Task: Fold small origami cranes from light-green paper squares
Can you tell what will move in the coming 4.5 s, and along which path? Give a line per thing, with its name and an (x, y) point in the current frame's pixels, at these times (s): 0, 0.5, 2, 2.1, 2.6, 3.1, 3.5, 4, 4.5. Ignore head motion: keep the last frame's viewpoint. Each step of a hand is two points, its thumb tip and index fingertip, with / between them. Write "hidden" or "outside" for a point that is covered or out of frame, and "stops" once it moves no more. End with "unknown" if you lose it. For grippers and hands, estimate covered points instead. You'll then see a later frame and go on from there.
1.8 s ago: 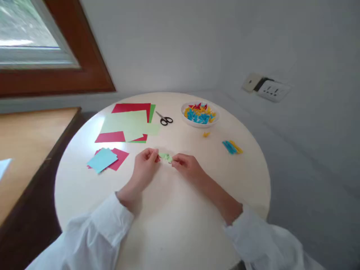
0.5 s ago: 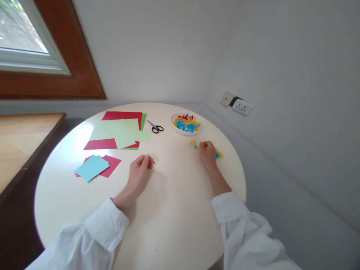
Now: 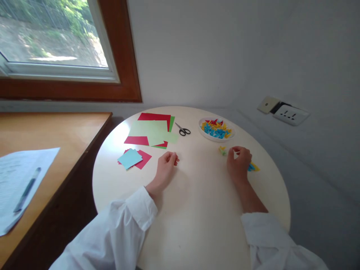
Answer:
small light-green paper square: (171, 137) (171, 137) (180, 156) (180, 158) (182, 158) stops
left hand: (176, 153)/(177, 160) (165, 147)/(167, 147) (178, 166)/(180, 155) (178, 165)/(180, 154) (178, 168)/(183, 153) (176, 165)/(181, 156) (180, 168)/(181, 159) (175, 163)/(180, 157) (179, 161)/(180, 157)
right hand: (232, 150)/(232, 150) (180, 147)/(179, 139) (184, 161)/(182, 152) (180, 167)/(177, 154) (184, 163)/(181, 155) (186, 164)/(182, 155) (185, 170)/(182, 156) (185, 163)/(182, 154) (185, 170)/(181, 157)

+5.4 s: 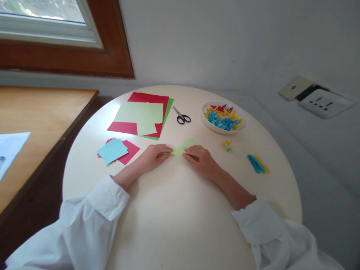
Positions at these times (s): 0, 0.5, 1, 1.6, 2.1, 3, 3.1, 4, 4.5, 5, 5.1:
left hand: (172, 154)/(173, 155) (170, 155)/(171, 158) (182, 167)/(184, 162) (192, 194)/(192, 168) (190, 200)/(194, 171) stops
right hand: (183, 154)/(182, 159) (186, 152)/(185, 156) (188, 152)/(187, 156) stops

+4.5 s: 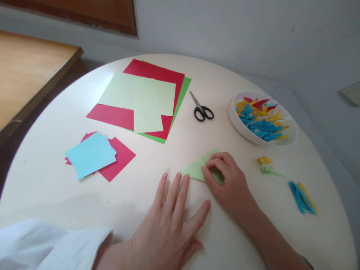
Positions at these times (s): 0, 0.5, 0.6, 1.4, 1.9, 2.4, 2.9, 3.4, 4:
left hand: (201, 244)/(211, 201) (205, 246)/(211, 201) (205, 247)/(211, 202) (206, 244)/(209, 201) (206, 244)/(208, 202) (205, 238)/(205, 196) (203, 220)/(195, 179) (202, 214)/(196, 177) (204, 205)/(206, 180)
right hand: (206, 166)/(208, 173) (206, 166)/(208, 173) (206, 166)/(207, 173) (206, 166)/(207, 173) (206, 166)/(208, 173) (206, 166)/(209, 172) (206, 166)/(210, 172) (206, 166)/(209, 171) (211, 161)/(213, 166)

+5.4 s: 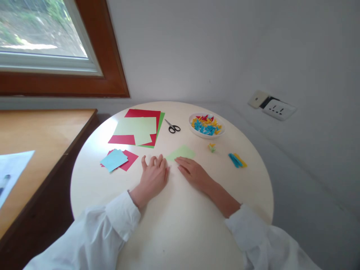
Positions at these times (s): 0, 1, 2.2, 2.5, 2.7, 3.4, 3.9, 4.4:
small light-green paper square: (180, 154) (182, 156) (176, 158) (175, 157) (175, 156) (184, 150) (178, 166) (176, 159)
left hand: (167, 167)/(166, 162) (173, 168)/(174, 163) (170, 163)/(173, 160) (170, 162)/(170, 152) (170, 159)/(168, 153) (173, 155)/(172, 154) (167, 169)/(172, 169) (171, 166)/(166, 173)
right hand: (179, 167)/(173, 161) (190, 164)/(186, 164) (178, 163)/(176, 154) (178, 162)/(176, 153) (178, 162)/(176, 154) (184, 155)/(191, 139) (182, 168)/(180, 169) (183, 164)/(186, 169)

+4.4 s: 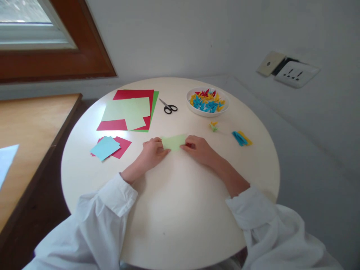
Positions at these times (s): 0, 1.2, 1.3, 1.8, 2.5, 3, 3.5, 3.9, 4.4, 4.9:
left hand: (169, 150)/(163, 158) (167, 148)/(161, 153) (167, 148)/(161, 153) (167, 148)/(162, 153) (166, 150)/(162, 153) (166, 149)/(173, 149) (171, 154)/(175, 154) (178, 159)/(180, 151) (182, 158)/(185, 148) (172, 158)/(172, 158)
right hand: (182, 147)/(185, 152) (178, 146)/(187, 150) (178, 146)/(187, 150) (178, 146)/(185, 150) (178, 147)/(185, 151) (178, 147)/(184, 150) (180, 145)/(184, 148) (185, 143)/(187, 144) (187, 142)/(188, 141) (182, 145)/(184, 143)

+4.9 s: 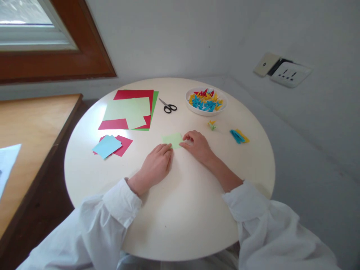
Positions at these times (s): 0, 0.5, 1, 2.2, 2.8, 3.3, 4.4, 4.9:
small light-green paper square: (173, 140) (173, 141) (172, 141) (171, 141) (168, 144) (169, 151) (180, 152) (167, 142)
left hand: (172, 156)/(172, 155) (169, 159)/(171, 150) (169, 160)/(172, 150) (167, 159)/(171, 154) (166, 156)/(162, 136) (167, 159)/(168, 144) (168, 158)/(173, 156) (162, 151)/(163, 152)
right hand: (181, 143)/(184, 142) (182, 142)/(183, 141) (175, 155)/(169, 151) (176, 148)/(165, 123) (176, 148)/(163, 133) (180, 151)/(171, 152) (186, 150)/(184, 150) (174, 143)/(170, 134)

